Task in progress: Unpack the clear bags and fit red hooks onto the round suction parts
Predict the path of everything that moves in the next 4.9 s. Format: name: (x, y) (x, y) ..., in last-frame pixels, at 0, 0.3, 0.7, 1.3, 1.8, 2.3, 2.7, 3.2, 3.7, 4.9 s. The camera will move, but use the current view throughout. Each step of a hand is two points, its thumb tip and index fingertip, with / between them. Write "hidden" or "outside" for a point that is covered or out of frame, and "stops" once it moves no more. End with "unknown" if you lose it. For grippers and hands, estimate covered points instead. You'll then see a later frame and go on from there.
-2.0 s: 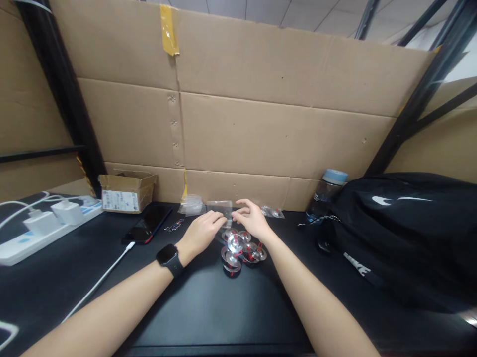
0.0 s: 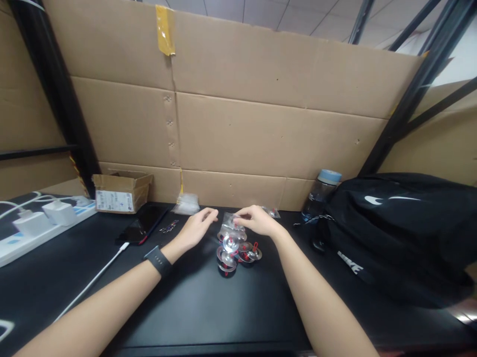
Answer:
clear plastic bag: (232, 225) (234, 224) (232, 218) (226, 216) (214, 208) (189, 203) hidden hidden hidden hidden
clear plastic bag: hidden hidden hidden hidden hidden (254, 212) (250, 213) (240, 222) (238, 222) (227, 211)
left hand: (216, 214)/(219, 215) (226, 239)/(229, 226) (224, 223)/(222, 209) (217, 214)/(214, 214) (214, 220)/(220, 217) (189, 213)/(194, 209) (192, 216)/(196, 208) (219, 219)/(222, 215) (230, 227)/(232, 223) (226, 234)/(233, 222)
right hand: (236, 220)/(234, 222) (235, 216)/(233, 222) (236, 207)/(233, 210) (234, 213)/(235, 204) (233, 212)/(233, 211) (255, 220)/(249, 210) (254, 220)/(250, 211) (243, 214)/(240, 213) (241, 209)/(236, 206) (232, 217)/(233, 204)

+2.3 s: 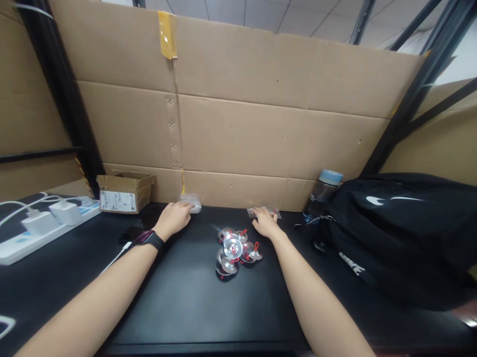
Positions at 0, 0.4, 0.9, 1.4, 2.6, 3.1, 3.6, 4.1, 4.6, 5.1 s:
clear plastic bag: (255, 212) (251, 213) (241, 222) (239, 222) (228, 211) (197, 206) (190, 204) (191, 203) stops
left hand: (190, 213)/(195, 209) (194, 216)/(197, 208) (220, 219)/(223, 215) (231, 227)/(233, 223) (227, 234)/(234, 222) (202, 213)/(203, 214) (195, 216)/(196, 212) (191, 209)/(194, 208) (192, 213)/(198, 204) (193, 211)/(199, 205)
right hand: (256, 220)/(250, 211) (256, 220)/(251, 211) (244, 214)/(241, 213) (242, 210)/(237, 206) (233, 217)/(233, 205) (236, 213)/(236, 204) (244, 213)/(244, 206) (249, 212)/(248, 207) (270, 210)/(267, 208) (276, 222)/(268, 211)

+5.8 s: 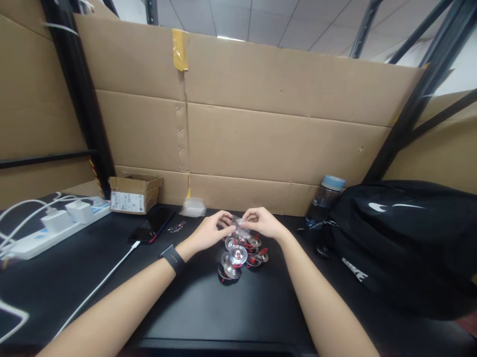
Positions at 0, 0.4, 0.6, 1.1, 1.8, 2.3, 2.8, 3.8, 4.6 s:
clear plastic bag: (240, 227) (240, 228) (240, 228) (238, 214) (230, 217) (196, 207) stops
round clear suction cup: hidden hidden hidden hidden hidden hidden hidden (252, 241) (244, 231)
left hand: (233, 228)/(232, 220) (235, 231)/(235, 232) (237, 243)/(236, 237) (232, 221)/(233, 226) (229, 228)/(232, 227) (192, 216)/(195, 219) (198, 215)/(202, 216) (203, 216)/(205, 216) (235, 230)/(239, 229)
right hand: (241, 226)/(241, 224) (243, 220)/(243, 224) (244, 216)/(243, 220) (242, 216)/(241, 203) (237, 218)/(242, 204) (250, 215)/(249, 208) (252, 217)/(251, 210) (256, 253)/(241, 243) (248, 226)/(246, 224)

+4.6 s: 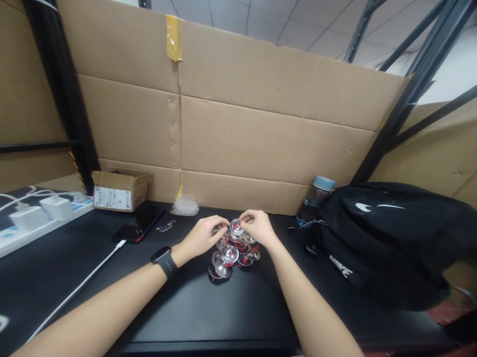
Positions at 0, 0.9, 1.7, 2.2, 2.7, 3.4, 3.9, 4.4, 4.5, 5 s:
round clear suction cup: (236, 228) (239, 213) (254, 223) (264, 230) hidden hidden hidden hidden hidden hidden
small red hook: (236, 228) (220, 218) (205, 226) hidden hidden hidden hidden hidden hidden hidden
round clear suction cup: hidden (235, 235) (233, 231) (224, 224) (223, 223) (225, 228) (229, 229) (264, 229) stops
small red hook: hidden hidden hidden (223, 222) (219, 223) (221, 226) (215, 221) (208, 225) stops
left hand: (227, 228)/(231, 227) (217, 218)/(216, 220) (209, 218)/(212, 220) (223, 225)/(225, 227) (216, 221)/(215, 223) (221, 223)/(220, 225) (211, 219)/(209, 221) (205, 225)/(208, 225) (204, 226)/(206, 227) (206, 227)/(210, 227)
right hand: (240, 224)/(238, 222) (237, 220)/(239, 211) (237, 228)/(238, 228) (224, 229)/(227, 224) (238, 219)/(240, 214) (229, 229)/(227, 228) (233, 228)/(230, 226) (267, 225)/(262, 225) (268, 225)/(262, 225) (254, 235)/(250, 227)

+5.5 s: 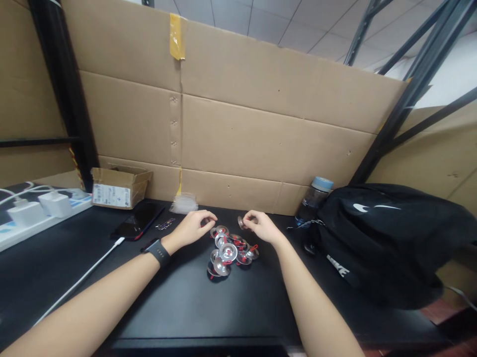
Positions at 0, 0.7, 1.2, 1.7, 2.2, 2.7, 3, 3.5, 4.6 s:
round clear suction cup: (241, 222) (226, 223) (224, 224) (226, 228) (258, 220) (263, 229) stops
small red hook: (244, 224) (225, 223) (224, 223) (225, 227) (208, 223) (208, 227) (210, 228) hidden hidden
round clear suction cup: hidden hidden hidden hidden hidden hidden (222, 241) (222, 243) (225, 223)
left hand: (214, 222)/(218, 221) (223, 224)/(225, 222) (223, 227)/(223, 227) (222, 226)/(225, 226) (206, 223)/(205, 223) (205, 227)/(204, 228) (207, 227)/(212, 223) (205, 229)/(210, 232) (223, 228)/(222, 227)
right hand: (244, 222)/(244, 223) (225, 229)/(229, 226) (224, 230)/(230, 219) (227, 234)/(225, 229) (258, 218)/(257, 215) (265, 228)/(263, 224) (262, 227)/(259, 224) (226, 244)/(220, 241) (223, 229)/(227, 222)

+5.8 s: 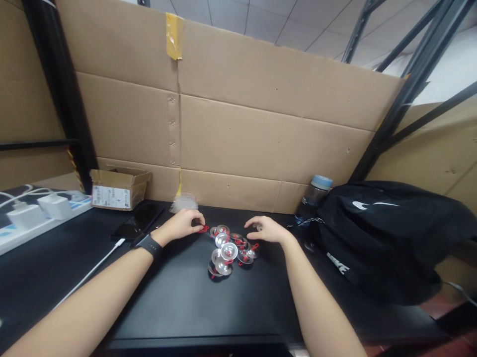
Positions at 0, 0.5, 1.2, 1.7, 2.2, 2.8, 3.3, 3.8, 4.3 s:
round clear suction cup: (236, 239) (231, 230) (254, 219) (262, 228) (263, 229) (263, 229) (263, 229) (263, 229) hidden
small red hook: hidden (230, 231) (210, 218) (202, 227) (204, 227) (204, 227) hidden hidden hidden
round clear suction cup: hidden hidden hidden hidden hidden (232, 227) (234, 220) (223, 220) (235, 218)
small red hook: hidden hidden hidden hidden hidden hidden (234, 221) (222, 220) (219, 217)
left hand: (204, 227)/(205, 227) (221, 225)/(224, 227) (211, 216)/(210, 218) (197, 228)/(198, 227) (202, 230)/(207, 223) (204, 232)/(207, 229) (219, 225)/(223, 224) (223, 224)/(223, 221) (215, 220)/(214, 218)
right hand: (249, 238)/(246, 228) (237, 228)/(234, 229) (257, 216)/(254, 219) (265, 223)/(262, 223) (231, 229)/(224, 227) (238, 227)/(233, 231) (236, 220)/(235, 218) (224, 231)/(224, 213) (232, 227)/(233, 211)

